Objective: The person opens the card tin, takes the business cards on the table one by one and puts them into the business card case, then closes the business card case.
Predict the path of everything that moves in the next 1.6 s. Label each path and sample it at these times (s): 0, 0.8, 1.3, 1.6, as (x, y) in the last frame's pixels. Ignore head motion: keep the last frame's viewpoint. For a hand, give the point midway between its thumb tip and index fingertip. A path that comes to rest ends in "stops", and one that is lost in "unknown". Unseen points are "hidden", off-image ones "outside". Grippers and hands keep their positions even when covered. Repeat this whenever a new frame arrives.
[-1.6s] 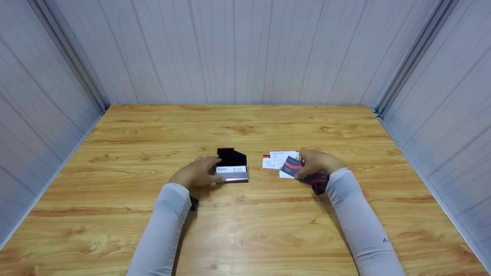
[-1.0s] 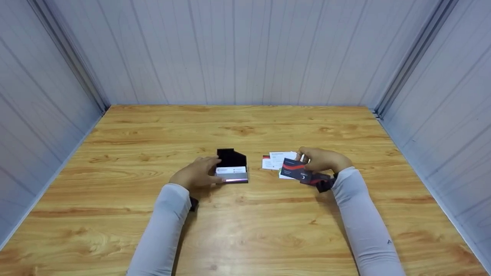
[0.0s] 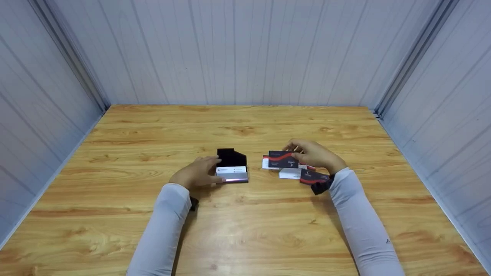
dark business card with red wave: (283, 159) (256, 158) (238, 160) (233, 162)
right hand: (285, 151) (261, 151) (244, 152) (239, 154)

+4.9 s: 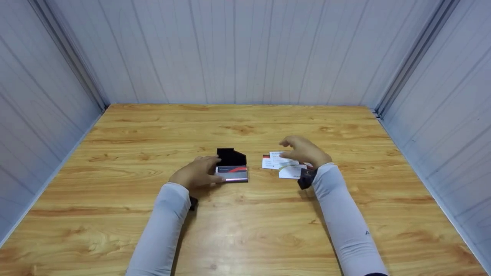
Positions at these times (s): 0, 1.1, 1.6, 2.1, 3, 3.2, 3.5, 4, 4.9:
white business card with green curve: (282, 159) (284, 158) (284, 154) (280, 153) (263, 154) (255, 155) (245, 159) (233, 161) (232, 166)
right hand: (277, 149) (288, 156) (287, 153) (286, 147) (268, 146) (261, 147) (250, 151) (238, 153) (237, 160)

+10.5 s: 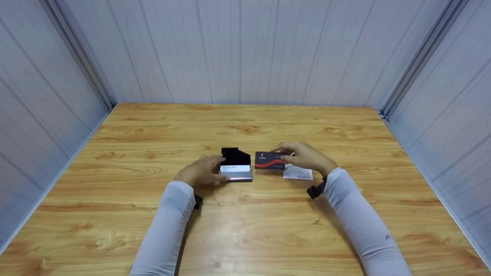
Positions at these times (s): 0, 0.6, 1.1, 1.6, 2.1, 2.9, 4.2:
dark business card with red wave and logo: (270, 161) (245, 159) (236, 161) (236, 164) (236, 165) stops
right hand: (273, 153) (248, 152) (240, 154) (239, 159) (237, 161) (238, 165) (263, 161)

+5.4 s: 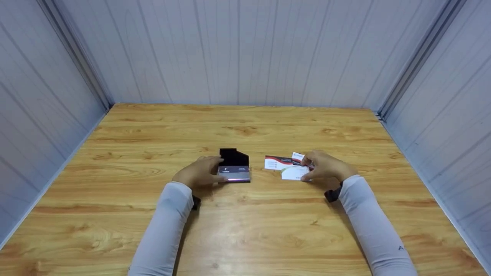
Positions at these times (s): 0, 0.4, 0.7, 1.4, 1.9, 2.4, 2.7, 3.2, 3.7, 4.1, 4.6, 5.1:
white business card with green arc: (295, 173) (296, 173) (297, 173) (294, 173) (291, 172) (282, 167) (271, 167) (263, 165) (252, 161) (237, 162) (234, 165) (234, 165)
right hand: (300, 171) (300, 172) (300, 171) (301, 166) (298, 165) (288, 160) (278, 160) (268, 155) (258, 151) (244, 153) (240, 157) (240, 158)

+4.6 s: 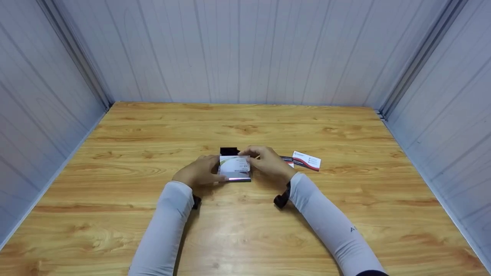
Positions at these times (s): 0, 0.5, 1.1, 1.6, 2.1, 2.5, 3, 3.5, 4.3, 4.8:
right hand: (240, 156) (240, 157) (240, 162) (239, 165) (242, 162) (258, 157) (276, 155) (283, 163) (285, 156) (284, 152)

